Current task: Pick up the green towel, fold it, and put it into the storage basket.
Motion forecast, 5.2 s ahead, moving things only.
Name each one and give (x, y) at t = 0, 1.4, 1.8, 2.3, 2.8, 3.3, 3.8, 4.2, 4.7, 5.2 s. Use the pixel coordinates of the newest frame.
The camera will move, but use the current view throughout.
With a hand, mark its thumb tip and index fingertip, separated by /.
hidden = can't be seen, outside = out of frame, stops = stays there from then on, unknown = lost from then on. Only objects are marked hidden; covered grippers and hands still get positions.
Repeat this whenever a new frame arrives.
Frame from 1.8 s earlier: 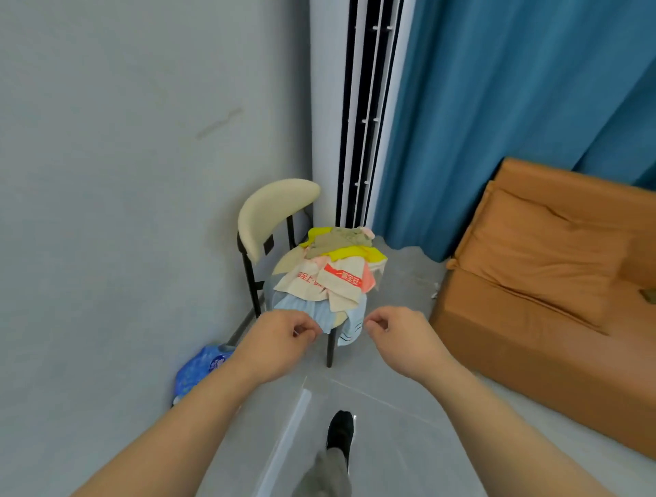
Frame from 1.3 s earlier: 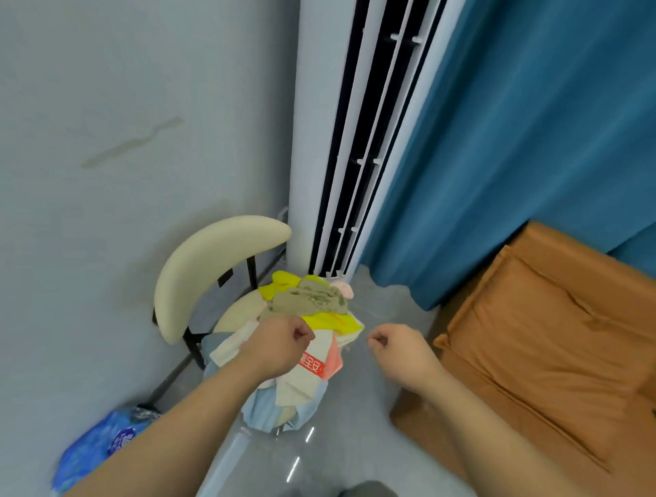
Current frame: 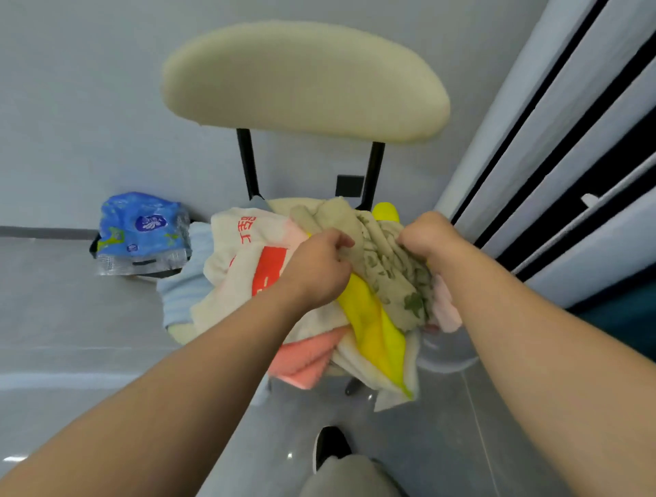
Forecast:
green leaf-patterned towel: (379, 261) (151, 480) (121, 469) (139, 476) (149, 496) (142, 487) outside outside outside (158, 496)
left hand: (343, 260)/(351, 242) outside outside outside outside outside outside outside outside outside
right hand: (402, 237)/(407, 241) outside (145, 482)/outside outside outside outside outside outside outside outside

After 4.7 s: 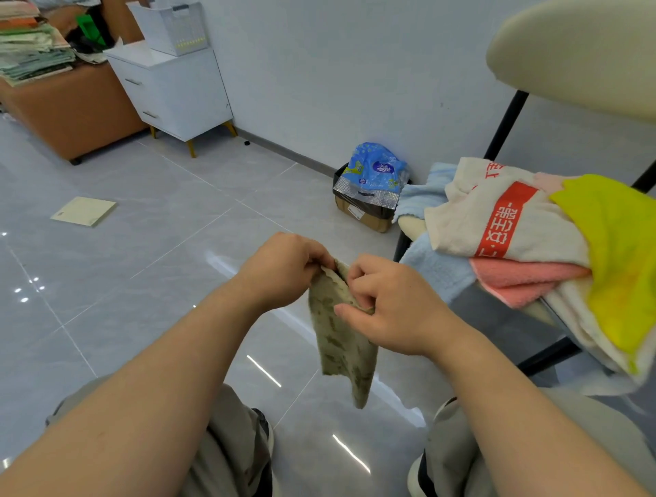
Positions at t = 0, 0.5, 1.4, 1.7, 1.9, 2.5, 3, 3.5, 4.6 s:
green leaf-patterned towel: (341, 333) (352, 314) (351, 301) (350, 302) (353, 296) (347, 311) (362, 318) (359, 321) (385, 285)
left hand: (311, 261)/(333, 265) (311, 269)/(331, 274) (337, 273)/(338, 248) (333, 258)/(334, 257) (337, 248)/(327, 253) (342, 264)/(347, 266) (347, 252)/(338, 269) (343, 283)/(346, 281) (336, 274)/(330, 281)
right hand: (337, 306)/(378, 307) (363, 280)/(384, 289) (376, 272)/(388, 274) (373, 275)/(393, 280) (377, 265)/(385, 262) (363, 269)/(371, 279) (367, 261)/(383, 274) (367, 267)/(379, 277) (461, 219)/(462, 228)

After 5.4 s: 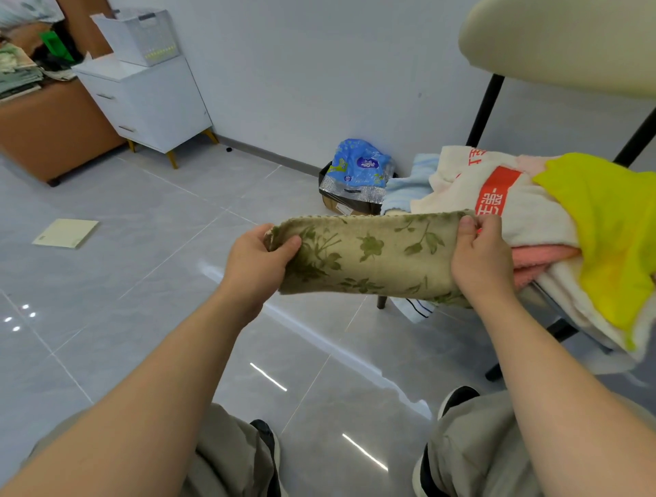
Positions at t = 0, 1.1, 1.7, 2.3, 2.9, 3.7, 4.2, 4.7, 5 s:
green leaf-patterned towel: (371, 256) (375, 277) (372, 287) (350, 309) (349, 322) (340, 304) (349, 289) (371, 283) (371, 283)
left hand: (297, 237)/(298, 235) (309, 249)/(311, 235) (316, 275)/(306, 231) (335, 289)/(344, 246) (341, 297)/(366, 244) (315, 279)/(333, 271) (340, 240)/(329, 251) (343, 242)/(342, 253) (344, 242)/(329, 258)
right hand: (470, 217)/(470, 226) (464, 230)/(462, 245) (450, 238)/(459, 250) (364, 268)/(377, 262) (372, 284)/(369, 253) (355, 292)/(366, 295) (384, 249)/(378, 251) (408, 237)/(412, 239) (405, 235)/(410, 242)

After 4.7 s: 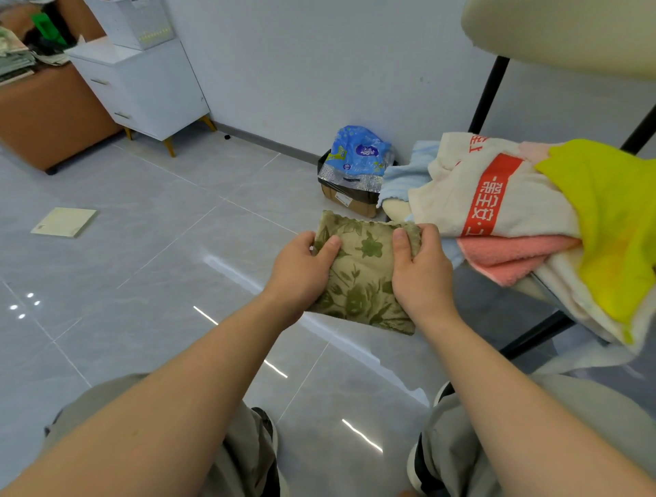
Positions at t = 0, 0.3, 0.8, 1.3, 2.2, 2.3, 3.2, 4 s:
green leaf-patterned towel: (364, 275) (364, 275) (360, 273) (363, 238) (364, 252) (363, 250) (363, 281) (306, 107)
left hand: (335, 233)/(335, 244) (336, 232)/(322, 249) (347, 251)/(349, 258) (320, 249)/(333, 230) (322, 253)/(336, 232) (320, 251)/(335, 230) (329, 265)/(329, 252) (277, 92)/(292, 108)
right hand: (402, 227)/(408, 230) (400, 225)/(405, 233) (375, 249)/(369, 256) (391, 245)/(382, 224) (392, 252)/(382, 228) (391, 248)/(384, 227) (377, 267)/(396, 250) (322, 92)/(327, 103)

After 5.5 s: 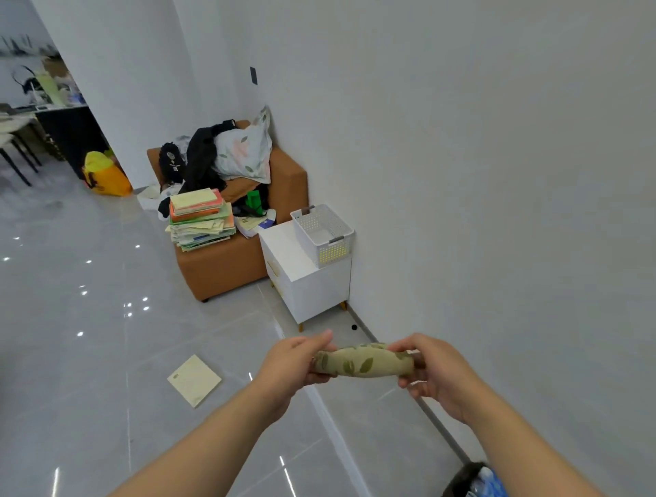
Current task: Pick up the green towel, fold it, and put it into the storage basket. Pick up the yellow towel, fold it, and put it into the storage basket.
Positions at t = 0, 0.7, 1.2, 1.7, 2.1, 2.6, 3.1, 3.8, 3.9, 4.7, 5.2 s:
green leaf-patterned towel: (365, 361) (319, 219) (322, 206) (322, 240) (322, 244) (320, 244) (317, 232) (315, 216) (315, 216) hidden hidden
left hand: (330, 338)/(336, 352) (304, 227)/(307, 217) (311, 203)/(313, 202) (312, 237)/(306, 236) (311, 242)/(308, 241) (315, 242)/(313, 246) (310, 234)/(310, 236) (332, 201)/(335, 208) (337, 217)/(338, 225) outside unknown
right hand: (400, 348)/(388, 356) (335, 218)/(327, 210) (333, 207)/(326, 204) (327, 239)/(321, 237) (325, 243)/(322, 241) (328, 244)/(325, 241) (332, 231)/(326, 230) (346, 210)/(344, 209) (350, 227)/(349, 227) outside unknown

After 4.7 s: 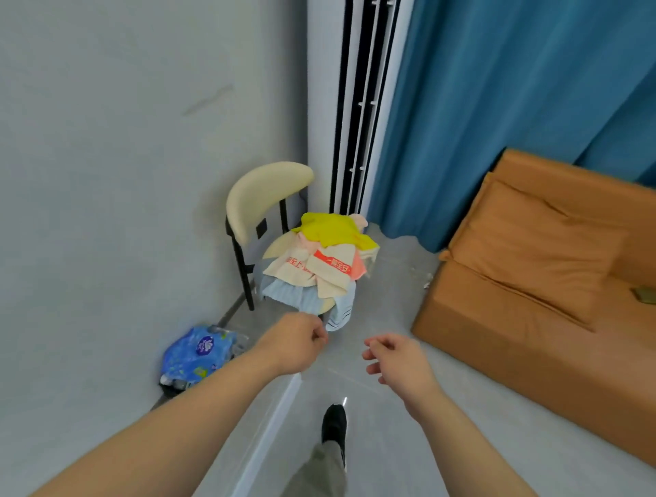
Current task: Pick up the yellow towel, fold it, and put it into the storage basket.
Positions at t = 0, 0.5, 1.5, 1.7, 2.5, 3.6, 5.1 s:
yellow towel: (335, 231) (335, 231) (325, 230) (325, 226) (377, 202) (400, 328) (366, 345)
left hand: (321, 335)/(322, 344) (360, 209)/(360, 217) (354, 242)/(353, 239) (357, 252)/(355, 249) (405, 212)/(394, 207) (409, 322)/(410, 323) (369, 356)/(366, 355)
right hand: (374, 343)/(364, 346) (403, 214)/(400, 221) (342, 240)/(341, 233) (339, 229)/(339, 230) (403, 167)/(403, 164) (397, 304)/(403, 304) (354, 319)/(365, 316)

